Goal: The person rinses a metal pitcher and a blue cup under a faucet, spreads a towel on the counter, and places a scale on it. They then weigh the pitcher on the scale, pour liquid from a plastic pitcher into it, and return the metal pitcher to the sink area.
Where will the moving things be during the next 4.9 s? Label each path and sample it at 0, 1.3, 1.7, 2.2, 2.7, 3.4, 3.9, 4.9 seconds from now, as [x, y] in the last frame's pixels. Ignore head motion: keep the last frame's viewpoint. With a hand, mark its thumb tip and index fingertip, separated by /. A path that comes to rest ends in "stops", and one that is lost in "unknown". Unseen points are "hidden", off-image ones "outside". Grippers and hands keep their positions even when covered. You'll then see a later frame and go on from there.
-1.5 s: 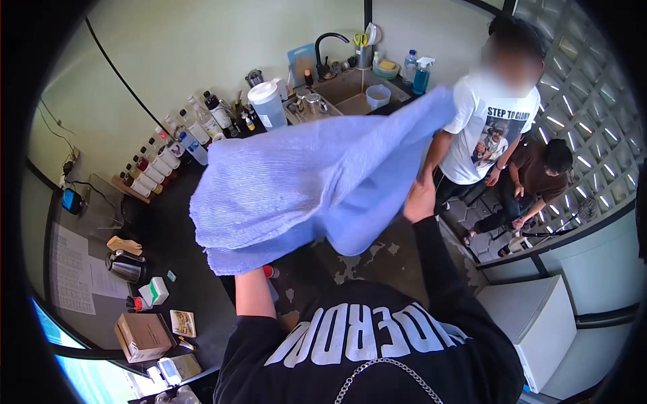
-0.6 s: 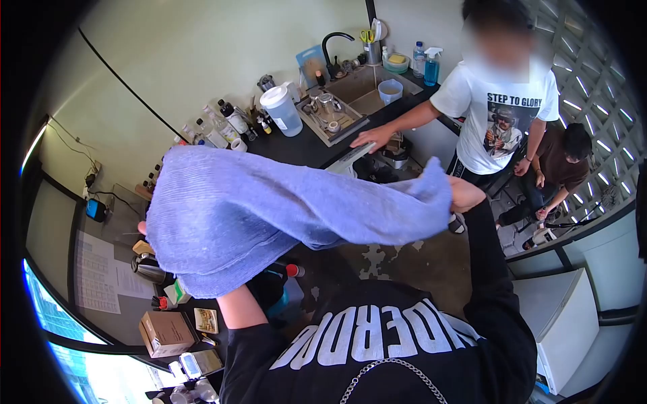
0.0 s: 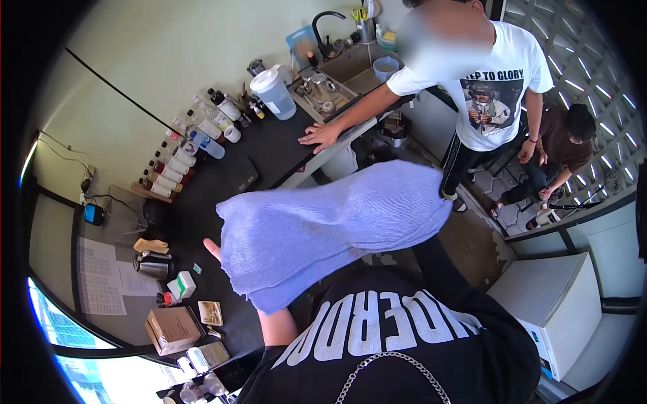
lavender-blue towel: [323, 224] [401, 211] [389, 213] [304, 156] [305, 171] [317, 155] [310, 154] [317, 148]
clear plastic pitcher with white lid: [273, 94] [273, 94] [273, 94] [273, 94] [273, 94] [259, 74] [267, 90] [206, 130]
left hand: [207, 248]/[225, 220] [329, 210]/[325, 202] [307, 215]/[315, 212] [255, 130]/[246, 123] [308, 139]/[290, 131] [304, 128]/[287, 118] [270, 130]/[255, 124] [254, 166]/[224, 174]
right hand: [431, 174]/[407, 157] [408, 196]/[379, 190] [412, 164]/[382, 161] [321, 132]/[311, 136] [305, 88]/[303, 98] [263, 46]/[256, 55] [273, 63]/[265, 72] [204, 98]/[200, 108]

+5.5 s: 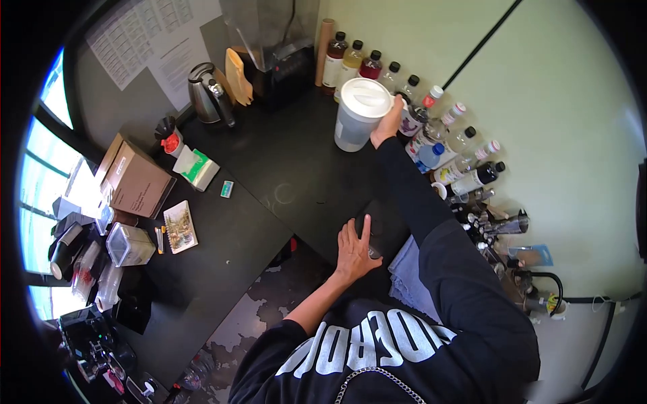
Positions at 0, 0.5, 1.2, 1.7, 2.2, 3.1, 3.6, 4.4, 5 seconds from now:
lavender-blue towel: [407, 278] [407, 278] [407, 268] [364, 245] [383, 252] [340, 234] [315, 205] [342, 242] [379, 218]
black digital scale: [384, 230] [384, 230] [382, 232] [382, 231] [382, 230] [302, 226] [213, 278] [196, 315] [196, 315]
left hand: [379, 258]/[364, 216] [377, 263]/[365, 225] [381, 264]/[369, 225] [373, 259]/[353, 219] [373, 253]/[354, 216] [312, 254]/[267, 216] [236, 288]/[188, 284] [334, 275]/[337, 260] [221, 141]/[227, 135]
right hand: [400, 96]/[379, 90] [402, 97]/[382, 96] [424, 267]/[442, 255] [368, 254]/[379, 229] [390, 257]/[399, 239] [344, 215]/[370, 196] [304, 249]/[307, 217] [420, 285]/[403, 286] [528, 327]/[525, 315]

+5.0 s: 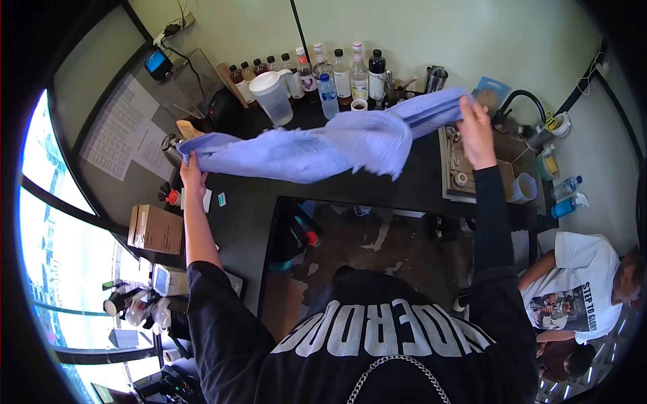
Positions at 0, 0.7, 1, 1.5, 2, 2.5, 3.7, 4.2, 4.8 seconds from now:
lavender-blue towel: [326, 147] [255, 131] [292, 81] [371, 61] [355, 52] [317, 66] [327, 159] [321, 161] [347, 161]
left hand: [191, 151]/[195, 150] [203, 63]/[214, 54] [293, 13]/outside [227, 67]/[227, 67] [151, 73]/[163, 67] [120, 111]/[123, 105] [237, 187]/[241, 182] [251, 176]/[244, 175] [269, 168]/[265, 165]
right hand: [464, 102]/[452, 99] [412, 66]/[403, 49] outside unknown

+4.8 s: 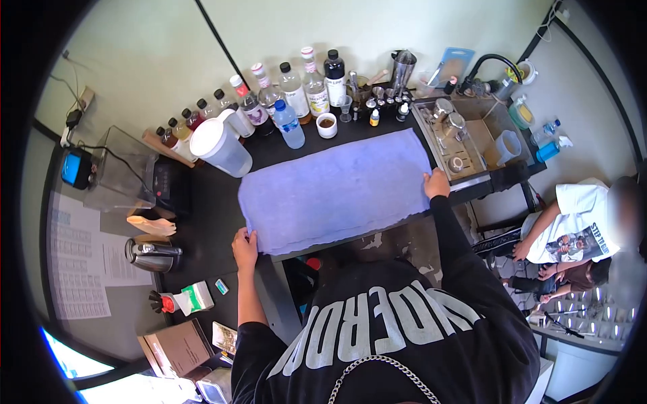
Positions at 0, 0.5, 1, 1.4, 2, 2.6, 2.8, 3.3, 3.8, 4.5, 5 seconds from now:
black digital scale: outside outside outside outside outside [282, 376] [291, 345] [413, 155] [403, 149] [399, 157] [399, 161]
left hand: [256, 234]/[249, 231] [345, 174]/[332, 154] [293, 200]/[274, 184] [290, 213]/[268, 201] [342, 332]/[330, 338] [285, 352]/[265, 384] [305, 324]/[264, 346] [415, 179]/[375, 150] [382, 173]/[375, 163] [382, 173]/[378, 163] [390, 180]/[383, 168]
right hand: [422, 176]/[433, 172] [361, 166]/[364, 145] [394, 164]/[400, 146] [398, 179]/[405, 160] [397, 199]/[391, 181] [406, 194]/[409, 177] [426, 192]/[433, 178] [428, 187]/[437, 185] [403, 160]/[404, 149] [431, 168]/[433, 150] [469, 169]/[481, 161]

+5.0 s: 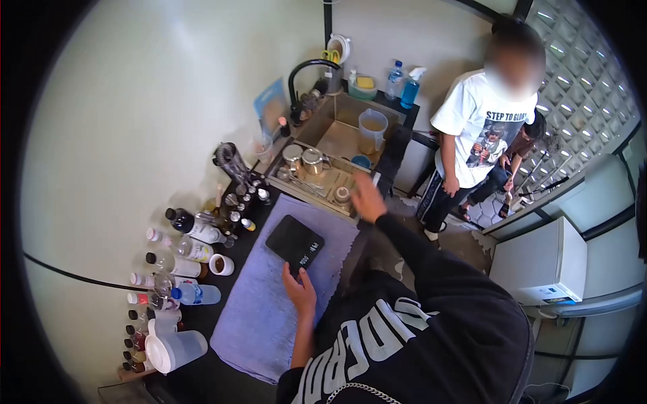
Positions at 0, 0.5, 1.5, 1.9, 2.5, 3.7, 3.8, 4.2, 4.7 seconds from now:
black digital scale: [295, 242] [295, 242] [291, 250] [290, 248] [294, 248] [248, 325] [248, 325] [249, 329] [252, 331]
black cloth: [392, 157] [390, 162] [307, 235] [303, 235] [304, 232] [309, 244] stops
left hand: [301, 270]/[288, 263] [302, 270]/[286, 265] [313, 270]/[274, 265] [308, 270]/[274, 265] [309, 270]/[282, 263] [253, 349]/[246, 344] [253, 350]/[245, 345] [258, 353]/[250, 348] [257, 354]/[249, 348]
right hand: [354, 193]/[358, 175] [395, 147]/[387, 144] [293, 251]/[280, 238] [292, 248]/[279, 239] [290, 230]/[283, 219] [306, 228]/[301, 218] [306, 228]/[301, 218] [309, 229]/[304, 219] [313, 221]/[310, 210]

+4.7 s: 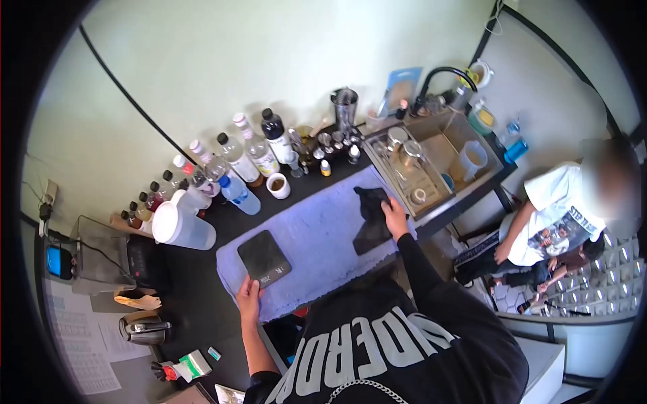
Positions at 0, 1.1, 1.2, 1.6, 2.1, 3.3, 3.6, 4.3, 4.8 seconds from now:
black cloth: [372, 219] [488, 176] [480, 180] [461, 204] [466, 200] [476, 189] stops
small metal pitcher: [410, 153] [410, 153] [410, 153] [410, 153] [410, 153] [410, 153] [396, 140] [366, 174] [249, 254]
left hand: [255, 280]/[250, 271] [315, 263]/[286, 263] [329, 264]/[300, 264] [365, 266]/[340, 265] [380, 262]/[359, 256] [274, 281]/[243, 279] [281, 288]/[247, 276] [277, 272]/[249, 257] [262, 261]/[239, 249]
right hand: [385, 201]/[386, 190] [522, 184]/[511, 178] [512, 198]/[499, 193] [479, 219]/[470, 228] [478, 173]/[480, 175] [354, 234]/[351, 232] [393, 158]/[403, 138] [376, 166]/[370, 174] [278, 237]/[280, 249]

